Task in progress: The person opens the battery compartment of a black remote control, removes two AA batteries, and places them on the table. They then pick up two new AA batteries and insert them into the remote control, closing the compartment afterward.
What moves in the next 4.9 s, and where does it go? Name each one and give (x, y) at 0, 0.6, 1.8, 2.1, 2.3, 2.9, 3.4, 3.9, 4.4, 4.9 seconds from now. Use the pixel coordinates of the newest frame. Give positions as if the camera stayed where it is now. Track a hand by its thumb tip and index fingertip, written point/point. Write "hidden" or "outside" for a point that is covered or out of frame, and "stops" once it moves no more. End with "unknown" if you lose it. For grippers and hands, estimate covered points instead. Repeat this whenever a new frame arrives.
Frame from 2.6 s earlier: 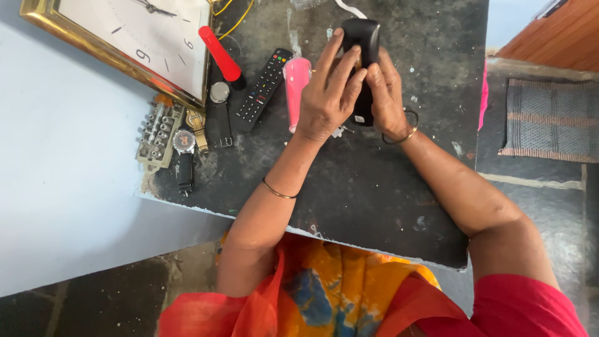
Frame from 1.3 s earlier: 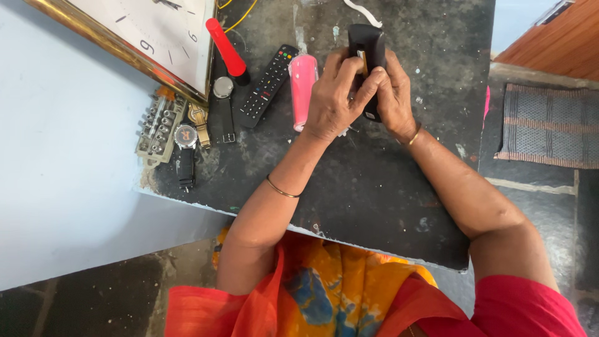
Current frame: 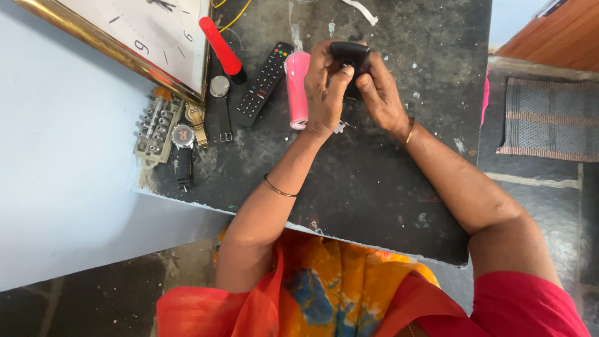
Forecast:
black remote control with rounded back: (356, 66) (341, 65) (350, 57) stops
left hand: (347, 70)/(346, 44) (331, 68)/(323, 42) (337, 62)/(338, 32) (338, 60)/(336, 34) (340, 60)/(336, 32) (335, 65)/(334, 40) (336, 62)/(337, 37) (337, 64)/(337, 38) (338, 60)/(336, 37) (340, 65)/(337, 40)
right hand: (360, 80)/(352, 56) (333, 93)/(341, 68) (344, 76)/(357, 59) stops

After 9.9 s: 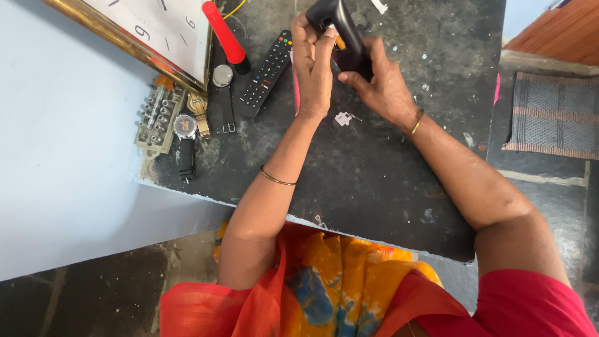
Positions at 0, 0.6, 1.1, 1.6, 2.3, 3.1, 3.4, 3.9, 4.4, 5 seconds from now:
left hand: (331, 32)/(324, 20) (334, 34)/(327, 19) (335, 35)/(329, 17) (331, 36)/(327, 15) (332, 46)/(331, 23) (344, 48)/(334, 13) (342, 44)/(339, 13) (339, 40)/(338, 17) (334, 44)/(336, 20) (335, 48)/(338, 25)

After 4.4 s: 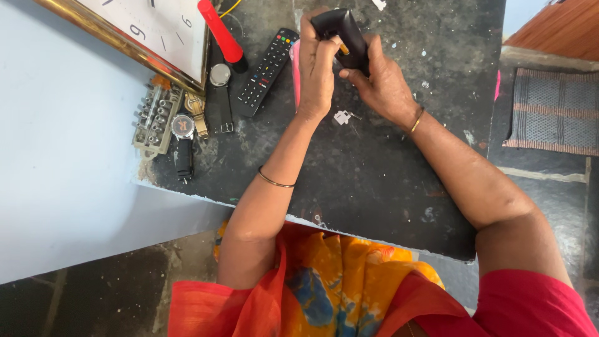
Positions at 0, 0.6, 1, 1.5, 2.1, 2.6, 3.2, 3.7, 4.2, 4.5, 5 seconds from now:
black remote control with rounded back: (349, 41) (351, 43) (355, 43) (349, 36) (359, 33) (364, 33) (379, 38) stops
left hand: (333, 41)/(335, 17) (334, 46)/(337, 22) (347, 49)/(343, 14) (344, 35)/(334, 0) (366, 47)/(356, 27) (373, 48)/(360, 28) (381, 60)/(368, 32) (382, 62)/(371, 36) (382, 61)/(369, 39) (379, 62)/(370, 39) (375, 63)/(365, 33)
right hand: (342, 73)/(361, 41) (344, 72)/(362, 40) (344, 73)/(370, 28) (341, 72)/(359, 34) (356, 60)/(375, 29) (388, 42)/(394, 9) (402, 36)/(399, 11) (402, 37)/(402, 18) (401, 41)/(404, 20) (405, 43)/(406, 19) (399, 47)/(398, 20)

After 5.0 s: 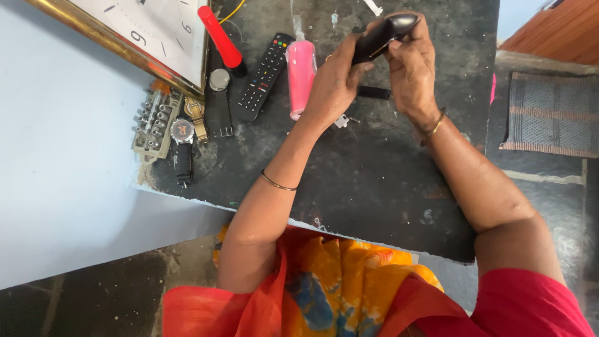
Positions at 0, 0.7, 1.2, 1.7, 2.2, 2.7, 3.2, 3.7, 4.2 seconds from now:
black remote control with rounded back: (374, 43) (372, 43) (373, 42) (374, 44) (374, 45) (362, 37) (358, 29) stops
left hand: (370, 64)/(361, 35) (368, 63)/(362, 35) (366, 62)/(362, 36) (367, 64)/(362, 37) (363, 63)/(361, 36) (367, 53)/(359, 24) (366, 44)/(322, 1) (368, 45)/outside (367, 45)/outside
right hand: (394, 48)/(392, 22) (392, 47)/(389, 25) (388, 46)/(390, 26) (393, 49)/(395, 26) (387, 59)/(394, 25) (374, 55)/(384, 10) (364, 52)/(355, 35) stops

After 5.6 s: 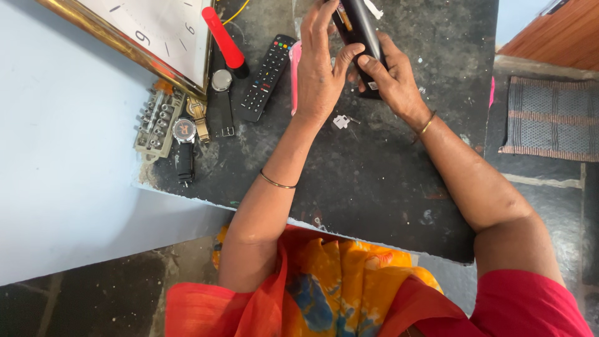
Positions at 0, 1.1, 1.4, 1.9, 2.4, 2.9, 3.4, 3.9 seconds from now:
black remote control with rounded back: (358, 35) (356, 36) (357, 37) (349, 35) (347, 36) stops
left hand: (363, 44)/outside (363, 48)/(334, 3) (363, 47)/(333, 3) (362, 47)/(325, 12) (359, 47)/(322, 19) (359, 46)/(314, 8) (338, 32)/(318, 15) (334, 32)/(318, 21)
right hand: (361, 57)/(357, 33) (360, 59)/(359, 35) (358, 60)/(360, 34) (356, 67)/(358, 38) (355, 70)/(357, 41) (354, 65)/(356, 43) (350, 65)/(355, 39) (349, 67)/(351, 39)

